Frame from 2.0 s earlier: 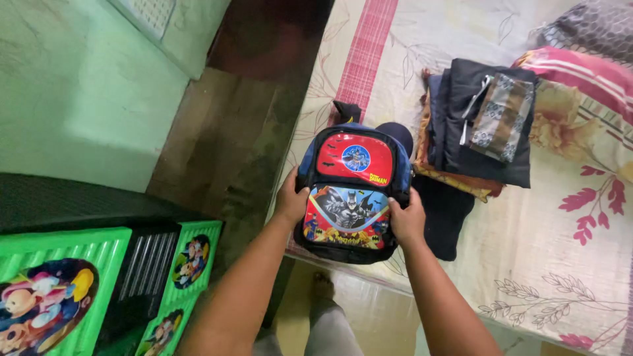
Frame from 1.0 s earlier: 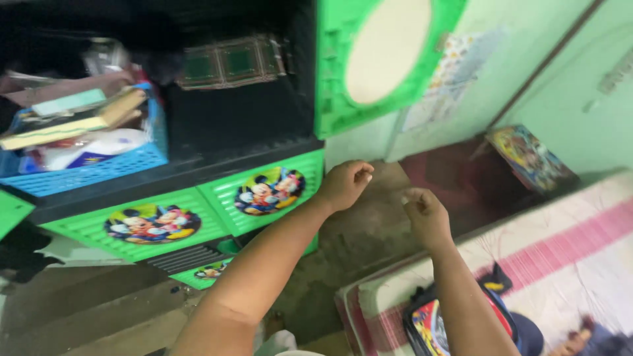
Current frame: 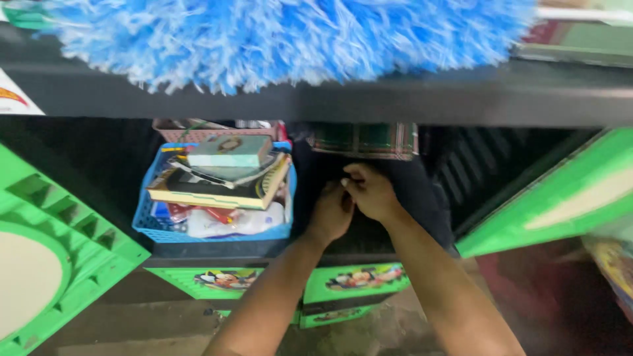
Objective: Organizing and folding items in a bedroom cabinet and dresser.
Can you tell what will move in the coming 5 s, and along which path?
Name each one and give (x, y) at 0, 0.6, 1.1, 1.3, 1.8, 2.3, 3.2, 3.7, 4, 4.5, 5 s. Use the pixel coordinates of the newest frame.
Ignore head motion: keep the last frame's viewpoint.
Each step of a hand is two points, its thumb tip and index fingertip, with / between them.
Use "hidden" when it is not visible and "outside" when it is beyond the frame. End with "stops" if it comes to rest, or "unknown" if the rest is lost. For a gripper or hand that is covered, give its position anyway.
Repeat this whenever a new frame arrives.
black cap: (300, 133) (331, 139) (358, 144) (370, 155) (423, 161) (415, 159) (444, 175) outside outside outside outside
brown sock: hidden hidden hidden hidden (350, 180) (361, 175) (332, 192) stops
left hand: (354, 200)/(352, 190) (345, 188)/(347, 176) (337, 177)/(337, 172) (337, 173)/(334, 164) (326, 175)/(322, 167) (334, 179)/(339, 174) (401, 187)/(395, 162) (548, 328)/(566, 316) outside outside outside
right hand: (344, 180)/(347, 169) (313, 126)/(309, 120) (411, 126)/(408, 114) (415, 153)/(412, 146) (463, 167)/(448, 152) (457, 159)/(435, 145) (540, 206)/(505, 165) outside outside outside outside

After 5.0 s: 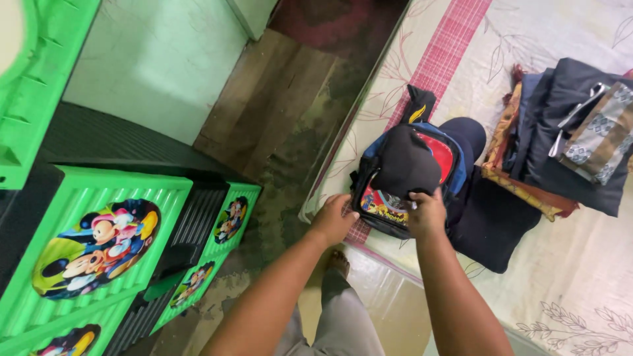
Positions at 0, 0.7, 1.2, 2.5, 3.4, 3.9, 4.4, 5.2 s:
black cap: (408, 162) (367, 222) hidden hidden hidden hidden hidden hidden
left hand: (355, 214)/(348, 195) (150, 202)/(145, 197) outside outside outside outside outside outside
right hand: (415, 195)/(425, 180) (211, 133)/(209, 130) outside outside outside outside outside outside

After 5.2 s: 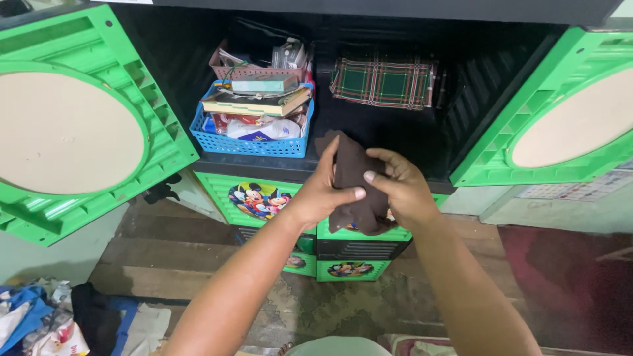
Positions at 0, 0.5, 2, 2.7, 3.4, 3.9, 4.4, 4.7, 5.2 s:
brown sock: (356, 185) (371, 189) outside outside hidden hidden hidden hidden hidden
left hand: (362, 195)/(341, 140) (361, 193)/(368, 179) outside outside unknown
right hand: (369, 174)/(369, 151) (374, 175)/(387, 139) outside outside unknown

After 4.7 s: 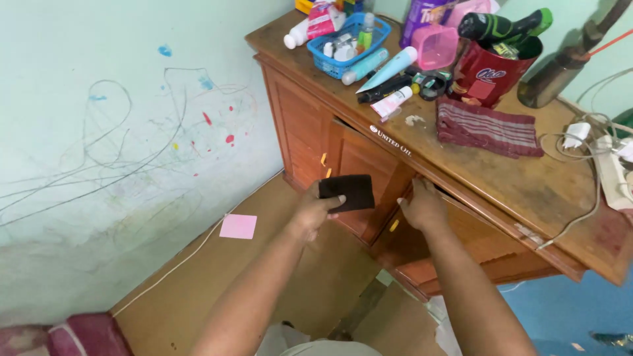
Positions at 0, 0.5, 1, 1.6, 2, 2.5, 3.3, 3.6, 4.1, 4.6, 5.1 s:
brown sock: (347, 193) (404, 186) (444, 236) (459, 286) (449, 259) (449, 271) (460, 268) (445, 262) (414, 233) (411, 233) (418, 226)
wooden dresser door: (450, 237) (484, 267) (535, 339) stops
wooden drawer with yellow handle: hidden hidden hidden hidden hidden (441, 245) (420, 253) (422, 253) (425, 251) (425, 251) (429, 244)
left hand: (342, 198)/(337, 186) (401, 184)/(401, 181) (439, 232)/(447, 226) (446, 285)/(446, 274) (443, 256)/(447, 241) (443, 236)/(446, 232) (419, 270)/(424, 264) (421, 264)/(419, 261) (404, 232)/(410, 225) (400, 251)/(403, 236) (414, 241)/(419, 235)
right hand: (399, 199)/(416, 177) (435, 194)/(445, 196) (463, 253)/(473, 260) (469, 287)/(473, 285) (452, 260)/(460, 254) (458, 275)/(465, 273) (469, 275)/(478, 272) (455, 265)/(463, 261) (420, 231)/(425, 231) (425, 258)/(428, 262) (426, 261)/(433, 259)

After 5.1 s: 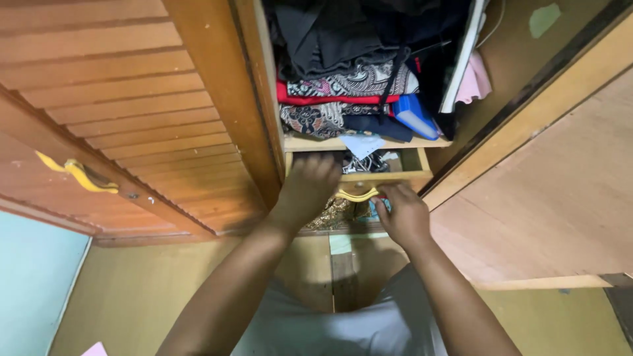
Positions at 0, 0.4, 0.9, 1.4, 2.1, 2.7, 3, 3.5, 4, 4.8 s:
wooden dresser door: (549, 188) (549, 188) (549, 188) (549, 188) (530, 227) (393, 145) (365, 145) (344, 148) (314, 154) (314, 154)
wooden drawer with yellow handle: (356, 172) (354, 163) (355, 149) hidden hidden hidden hidden hidden hidden hidden
left hand: (334, 186)/(333, 172) (328, 189)/(332, 170) (334, 175)/(332, 145) (470, 98)/(456, 69) outside (217, 56)/(314, 1) (205, 47)/(230, 46) (272, 55)/outside outside/(559, 15) unknown
right hand: (374, 199)/(380, 189) (373, 184)/(376, 167) (374, 179)/(375, 148) (615, 51)/(618, 26) outside outside outside (473, 7)/outside outside unknown

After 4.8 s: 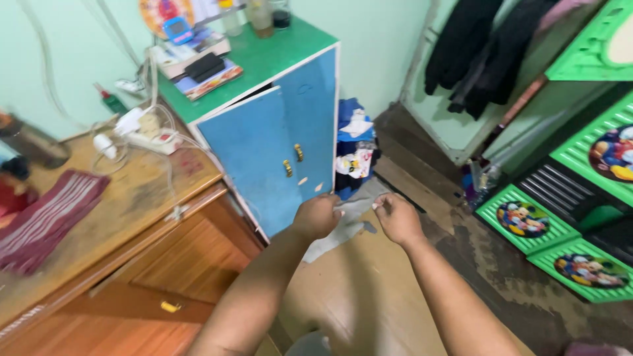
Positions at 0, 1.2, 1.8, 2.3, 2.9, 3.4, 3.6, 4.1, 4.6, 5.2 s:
left hand: (340, 213)/(337, 201) (478, 119)/(478, 119) (625, 139)/outside outside outside outside outside outside outside outside
right hand: (376, 207)/(379, 203) (522, 125)/(525, 118) outside outside outside outside outside outside outside outside

